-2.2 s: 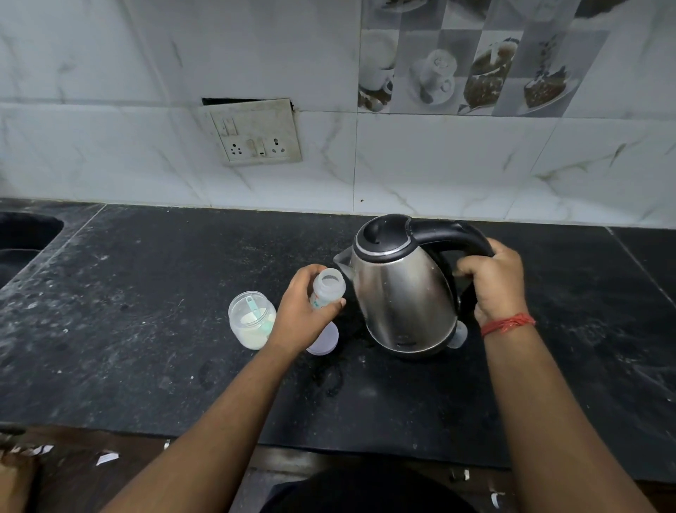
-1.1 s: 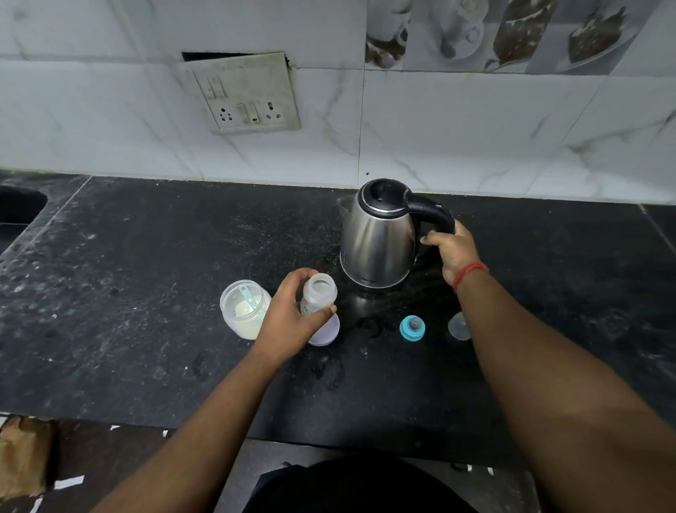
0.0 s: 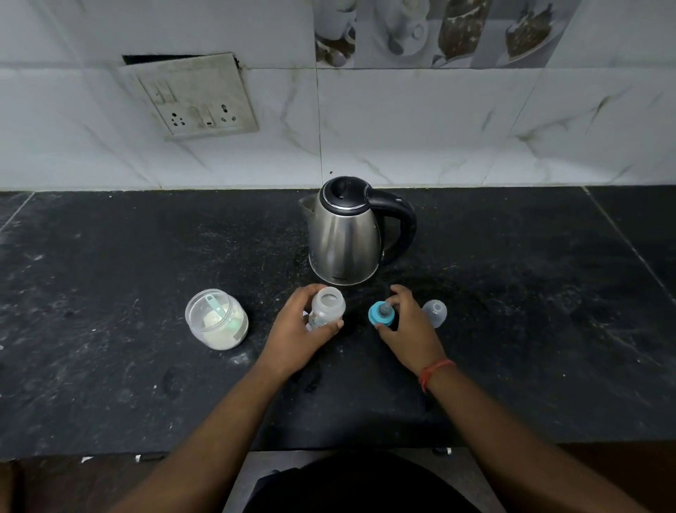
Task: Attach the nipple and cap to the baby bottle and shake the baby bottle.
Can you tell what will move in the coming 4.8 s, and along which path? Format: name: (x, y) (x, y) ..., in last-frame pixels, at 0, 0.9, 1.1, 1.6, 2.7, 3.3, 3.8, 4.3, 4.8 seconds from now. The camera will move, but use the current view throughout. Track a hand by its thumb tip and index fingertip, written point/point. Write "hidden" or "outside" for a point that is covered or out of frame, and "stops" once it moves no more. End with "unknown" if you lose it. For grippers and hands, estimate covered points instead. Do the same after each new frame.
clear baby bottle: (324, 311) (327, 301) (328, 300) (331, 301) (331, 298) (332, 300) (344, 304) (346, 300) (348, 293)
bottle nipple with blue ring: (381, 313) (336, 278) (339, 277) (342, 278) (341, 276) (345, 277) (359, 284) (358, 274) (358, 265)
left hand: (340, 323)/(330, 291) (343, 306)/(334, 272) (345, 306)/(339, 271) (351, 308)/(342, 274) (349, 305)/(340, 269) (352, 304)/(345, 271) (367, 312)/(358, 277) (366, 304)/(360, 265) (367, 293)/(358, 257)
right hand: (378, 326)/(390, 286) (336, 297)/(344, 241) (342, 297)/(345, 236) (349, 299)/(349, 236) (346, 293)/(356, 230) (341, 294)/(352, 245) (361, 303)/(354, 252) (334, 302)/(360, 233) (342, 287)/(367, 225)

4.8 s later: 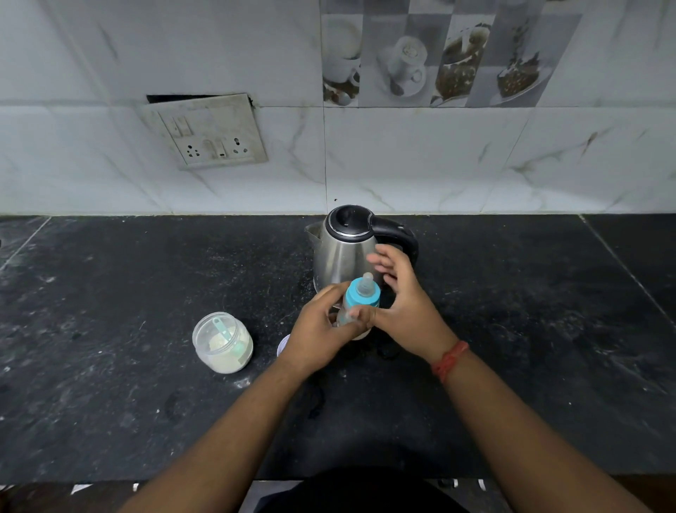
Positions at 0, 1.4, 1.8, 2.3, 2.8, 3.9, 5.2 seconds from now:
clear baby bottle: (353, 317) (361, 323) (365, 304) (367, 310) (355, 302) (350, 327) (386, 352)
bottle nipple with blue ring: (363, 291) (368, 284) (380, 262) (378, 267) (371, 267) (360, 304) (399, 316)
clear bottle cap: (440, 335) (440, 335) (440, 335) (440, 335) (440, 335) (381, 279) (404, 299)
left hand: (371, 318)/(362, 282) (365, 324)/(368, 291) (378, 306)/(372, 273) (374, 311)/(373, 272) (368, 307)/(366, 271) (367, 335)/(352, 306) (352, 402)/(329, 347)
right hand: (347, 311)/(371, 251) (347, 298)/(342, 277) (348, 268)/(353, 266) (353, 281)/(347, 277) (340, 265)/(354, 263) (379, 288)/(381, 258) (382, 333)/(401, 276)

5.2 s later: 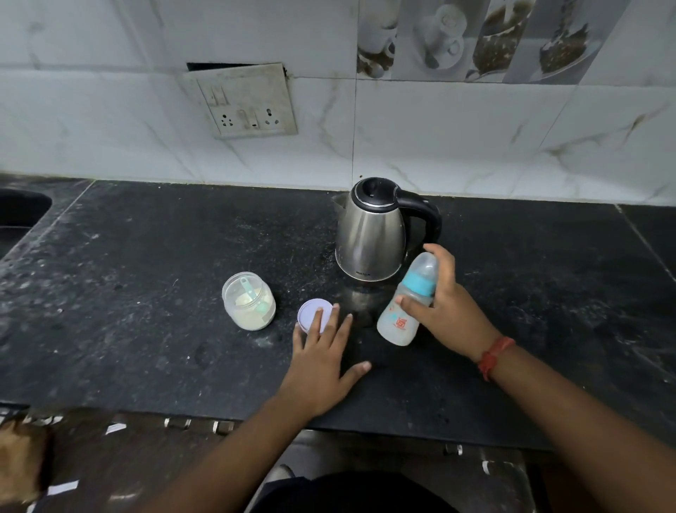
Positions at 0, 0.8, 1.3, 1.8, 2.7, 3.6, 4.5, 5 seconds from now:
clear baby bottle: (402, 316) (385, 342) (393, 343) (416, 318) (397, 318) (404, 329) (395, 343) (391, 348)
bottle nipple with blue ring: (418, 283) (411, 313) (424, 315) (458, 313) (438, 306) (443, 310) (427, 313) (415, 316)
clear bottle cap: (425, 265) (421, 302) (438, 305) (475, 313) (454, 304) (459, 306) (440, 303) (427, 304)
left hand: (367, 362)/(347, 312) (328, 382)/(312, 348) stops
right hand: (400, 298)/(422, 246) (394, 322)/(425, 277) (410, 320)/(440, 289) (425, 314)/(455, 295) (413, 311)/(440, 287) (431, 310)/(448, 291) (419, 315)/(441, 289) (408, 316)/(431, 288)

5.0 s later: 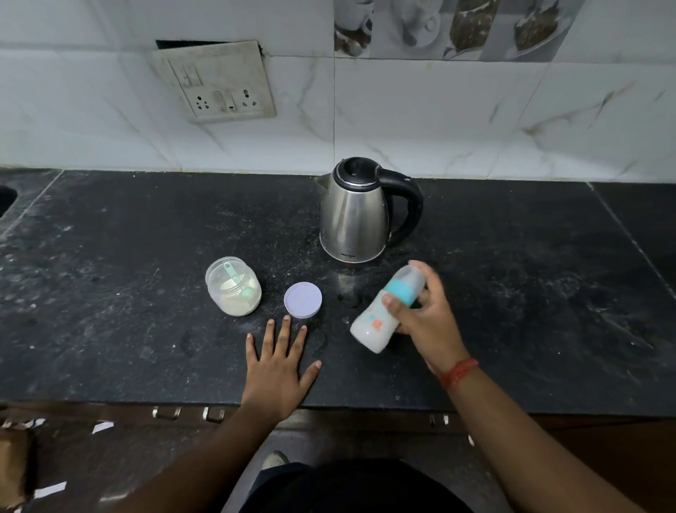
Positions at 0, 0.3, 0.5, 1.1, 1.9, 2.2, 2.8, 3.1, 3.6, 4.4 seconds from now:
clear baby bottle: (377, 323) (396, 297) (378, 312) (371, 326) (391, 287) (377, 307) (397, 282) (379, 317) (377, 330) (388, 293)
bottle nipple with blue ring: (399, 291) (433, 285) (406, 288) (390, 294) (429, 274) (401, 276) (432, 269) (401, 284) (387, 294) (425, 275)
clear bottle cap: (411, 277) (448, 281) (419, 277) (398, 279) (444, 269) (411, 262) (447, 263) (410, 270) (391, 276) (440, 268)
right hand: (392, 290)/(415, 263) (408, 287)/(431, 266) (390, 293)/(412, 265) (384, 293)/(405, 263) (407, 277)/(428, 257) (395, 279)/(413, 250) (408, 272)/(434, 250) (394, 289)/(409, 258) (380, 301)/(394, 257) (402, 282)/(427, 256)

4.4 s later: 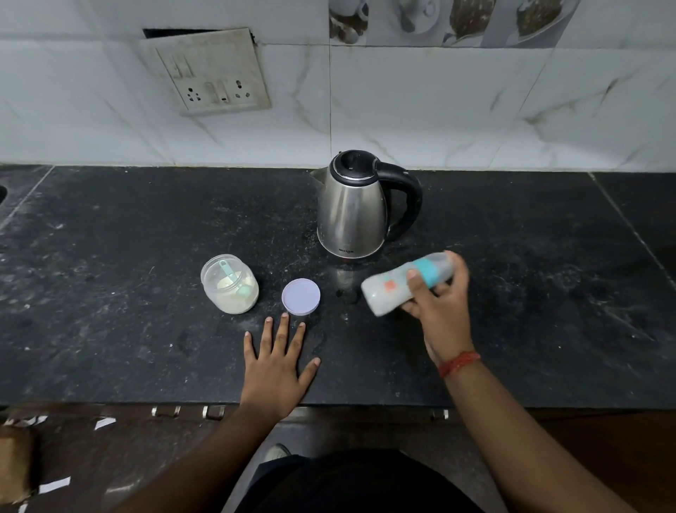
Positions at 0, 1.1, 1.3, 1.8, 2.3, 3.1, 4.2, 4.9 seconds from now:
clear baby bottle: (388, 290) (387, 298) (377, 315) (388, 292) (382, 295) (372, 316) (392, 286) (381, 296)
bottle nipple with blue ring: (425, 272) (422, 275) (402, 282) (425, 273) (419, 275) (395, 284) (432, 276) (416, 275)
clear bottle cap: (440, 264) (437, 265) (413, 269) (441, 266) (435, 267) (405, 271) (450, 273) (431, 265)
right hand: (401, 279)/(426, 251) (404, 280)/(427, 255) (389, 289)/(410, 256) (402, 280)/(425, 254) (397, 280)/(423, 255) (390, 286)/(411, 255) (407, 279)/(434, 257) (401, 280)/(422, 253)

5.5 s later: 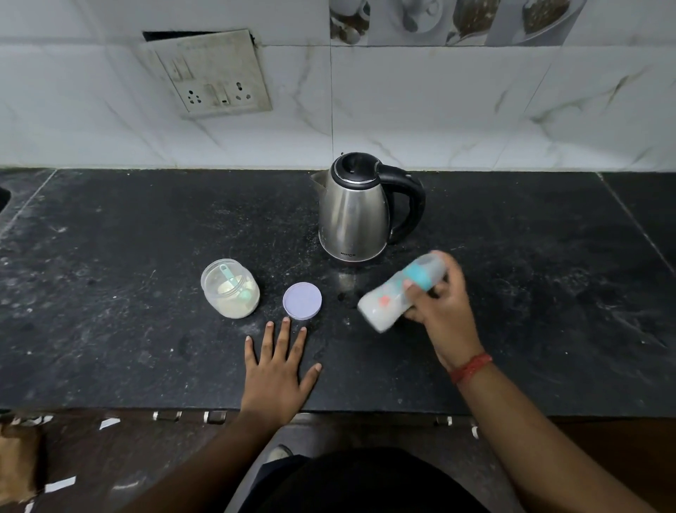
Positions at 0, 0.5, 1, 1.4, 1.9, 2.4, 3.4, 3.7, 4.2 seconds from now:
clear baby bottle: (384, 304) (393, 291) (380, 300) (375, 316) (383, 301) (393, 291) (374, 292) (371, 299) (363, 326)
bottle nipple with blue ring: (417, 277) (431, 275) (416, 279) (400, 283) (414, 275) (429, 273) (409, 273) (400, 272) (377, 290)
clear bottle cap: (432, 265) (447, 268) (432, 272) (411, 269) (428, 264) (444, 266) (425, 266) (413, 261) (384, 273)
right hand: (405, 284)/(426, 255) (411, 281)/(432, 257) (397, 287)/(413, 263) (388, 288)/(407, 255) (397, 282)/(419, 253) (407, 279)/(431, 254) (391, 277)/(413, 253) (392, 275)/(412, 248) (373, 290)/(388, 252)

